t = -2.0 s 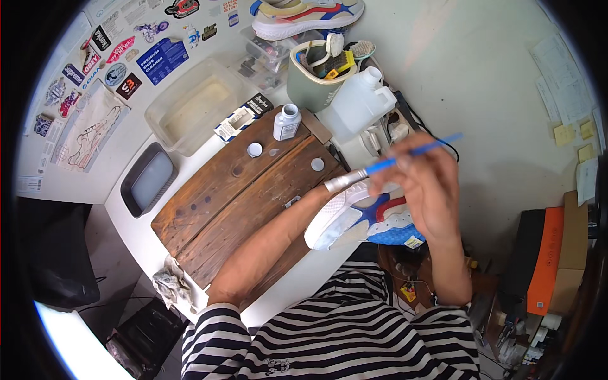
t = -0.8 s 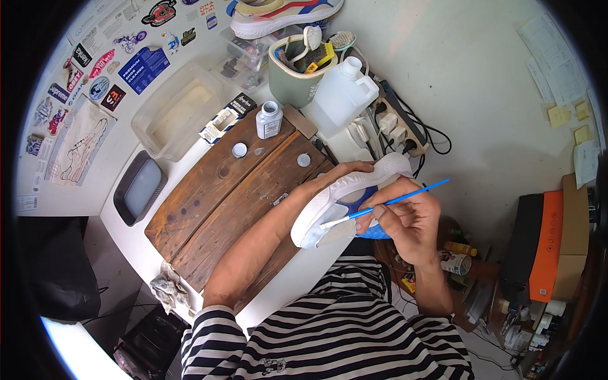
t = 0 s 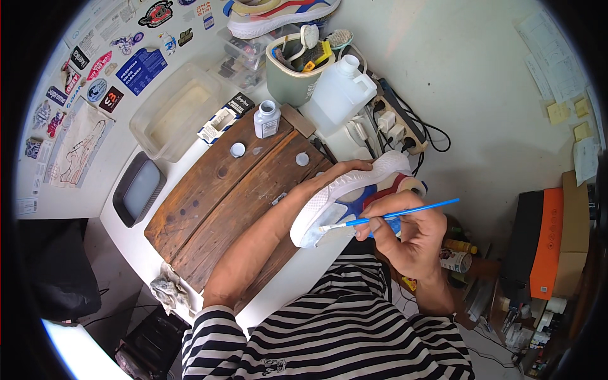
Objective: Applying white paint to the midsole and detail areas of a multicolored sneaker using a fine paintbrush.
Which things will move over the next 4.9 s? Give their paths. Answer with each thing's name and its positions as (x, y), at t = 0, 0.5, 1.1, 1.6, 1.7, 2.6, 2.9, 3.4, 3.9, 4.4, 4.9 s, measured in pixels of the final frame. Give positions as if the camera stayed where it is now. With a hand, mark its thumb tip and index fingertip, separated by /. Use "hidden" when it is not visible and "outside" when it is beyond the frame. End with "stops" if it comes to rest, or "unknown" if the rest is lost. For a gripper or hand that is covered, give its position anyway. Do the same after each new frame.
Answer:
blue-handled paintbrush: (389, 216) (404, 203) (392, 218) (393, 212) (400, 203) (406, 215) (400, 216) (402, 217) (394, 226) (385, 226) (389, 215)
left hand: (356, 223)/(371, 168) (355, 214)/(371, 168) (358, 216)/(370, 169) (359, 213)/(370, 167) (356, 213)/(369, 168) (360, 220)/(373, 168) (355, 221)/(370, 169) (354, 223)/(371, 168) (357, 216)/(371, 168) (360, 214)/(372, 168) (355, 209)/(369, 168)
right hand: (372, 220)/(372, 213) (384, 207)/(387, 199) (367, 221)/(370, 214) (364, 218)/(368, 210) (374, 208)/(378, 201) (380, 219)/(383, 209) (375, 223)/(378, 215) (376, 220)/(381, 210) (369, 221)/(369, 219) (358, 227)/(362, 217) (362, 220)/(361, 215)

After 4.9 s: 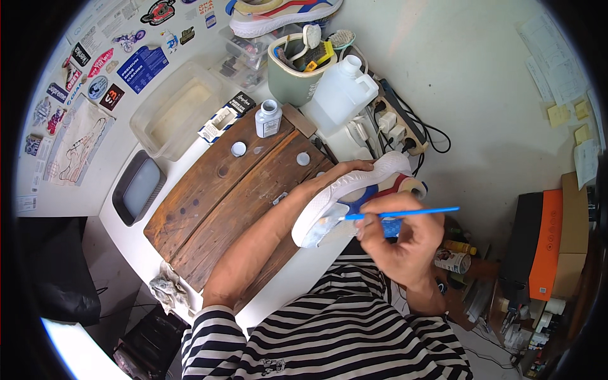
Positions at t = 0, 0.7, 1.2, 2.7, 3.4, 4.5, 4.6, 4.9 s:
blue-handled paintbrush: (391, 214) (391, 221) (384, 149) (401, 199) (397, 197) stops
right hand: (365, 218)/(365, 214) (371, 217)/(371, 211) (359, 153)/(359, 143) (396, 202)/(399, 192) (390, 200)/(391, 192) stops

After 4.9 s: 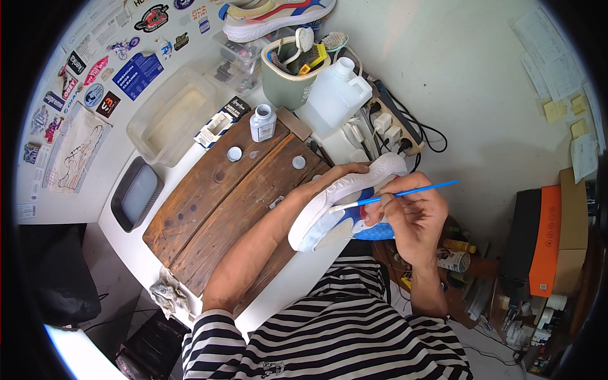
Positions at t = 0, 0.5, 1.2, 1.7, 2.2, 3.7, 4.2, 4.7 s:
blue-handled paintbrush: (393, 195) (396, 194) (387, 216) (386, 217) (397, 207) (397, 226) (394, 222) (403, 216)
left hand: (358, 212)/(368, 170) (358, 211)/(368, 170) (362, 203)/(371, 167) (358, 210)/(369, 168) (358, 208)/(367, 169) (351, 219)/(363, 171) (354, 227)/(367, 171) (356, 227)/(367, 171)
right hand: (383, 201)/(384, 193) (385, 200)/(388, 193) (366, 223)/(372, 212) (365, 223)/(372, 214) (383, 210)/(389, 199) (372, 226)/(378, 217) (374, 223)/(379, 215) (380, 218)/(388, 209)

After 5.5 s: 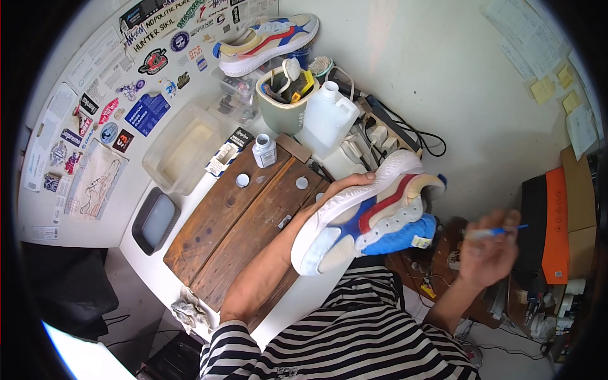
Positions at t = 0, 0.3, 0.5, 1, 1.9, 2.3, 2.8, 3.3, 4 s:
multicolored sneaker: (371, 215) (391, 207) (278, 152) (154, 148) (135, 158) (134, 158) (153, 150) (241, 130) (228, 129)
blue-handled paintbrush: (496, 232) (537, 249) (512, 231) (395, 209) (273, 180) (269, 182) (342, 165) (402, 284) (352, 285)
left hand: (371, 178)/(389, 184) (356, 196)/(363, 123) (202, 221)/(232, 109) (119, 177)/(123, 161) (105, 186)/(104, 170) (100, 186)/(103, 159) (103, 154)/(122, 128) (164, 109)/(199, 84) (152, 119)/(184, 92)
right hand: (500, 229)/(498, 217) (536, 254)/(540, 243) (517, 237)/(516, 227) (391, 212)/(390, 203) (266, 186)/(261, 174) (266, 188)/(260, 177) (347, 164)/(341, 160) (397, 296)/(415, 275) (339, 280)/(350, 278)

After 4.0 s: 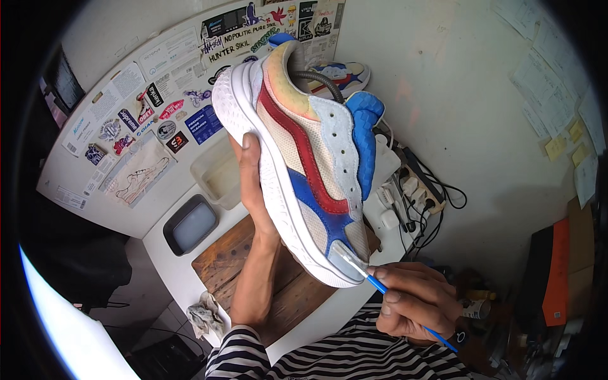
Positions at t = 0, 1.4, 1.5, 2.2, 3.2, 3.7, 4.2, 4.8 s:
right hand: (382, 296)/(396, 292) (381, 293)/(390, 286) (380, 292)/(389, 285) (375, 295)/(387, 289) (367, 303)/(379, 295) (373, 302)/(383, 294) (377, 302)/(389, 295) (378, 299)/(390, 292)

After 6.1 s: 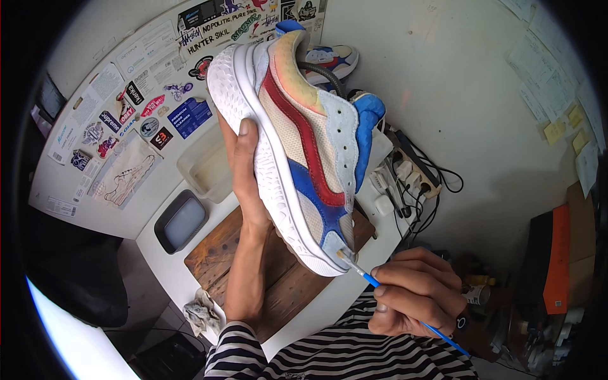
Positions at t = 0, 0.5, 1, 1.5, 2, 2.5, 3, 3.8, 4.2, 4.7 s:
multicolored sneaker: (296, 150) (301, 151) (300, 150) (284, 150) (214, 147) (175, 155) (181, 153) (211, 147) (229, 145) (227, 144)
blue-handled paintbrush: (402, 302) (400, 300) (399, 308) (398, 304) (355, 210) (301, 201) (318, 200) (343, 263) (339, 262) (349, 268)
left hand: (236, 121)/(244, 94) (243, 121)/(244, 92) (241, 123)/(239, 93) (224, 123)/(239, 101) (154, 137)/(179, 109) (120, 159)/(135, 130) (127, 152)/(143, 123) unknown
right hand: (375, 299)/(383, 287) (376, 297)/(383, 286) (374, 302)/(379, 294) (376, 303)/(382, 293) (344, 211)/(343, 200) (295, 206)/(291, 196) (306, 205)/(306, 194) (326, 262)/(330, 253) (321, 258)/(324, 249) (329, 263)/(333, 255)

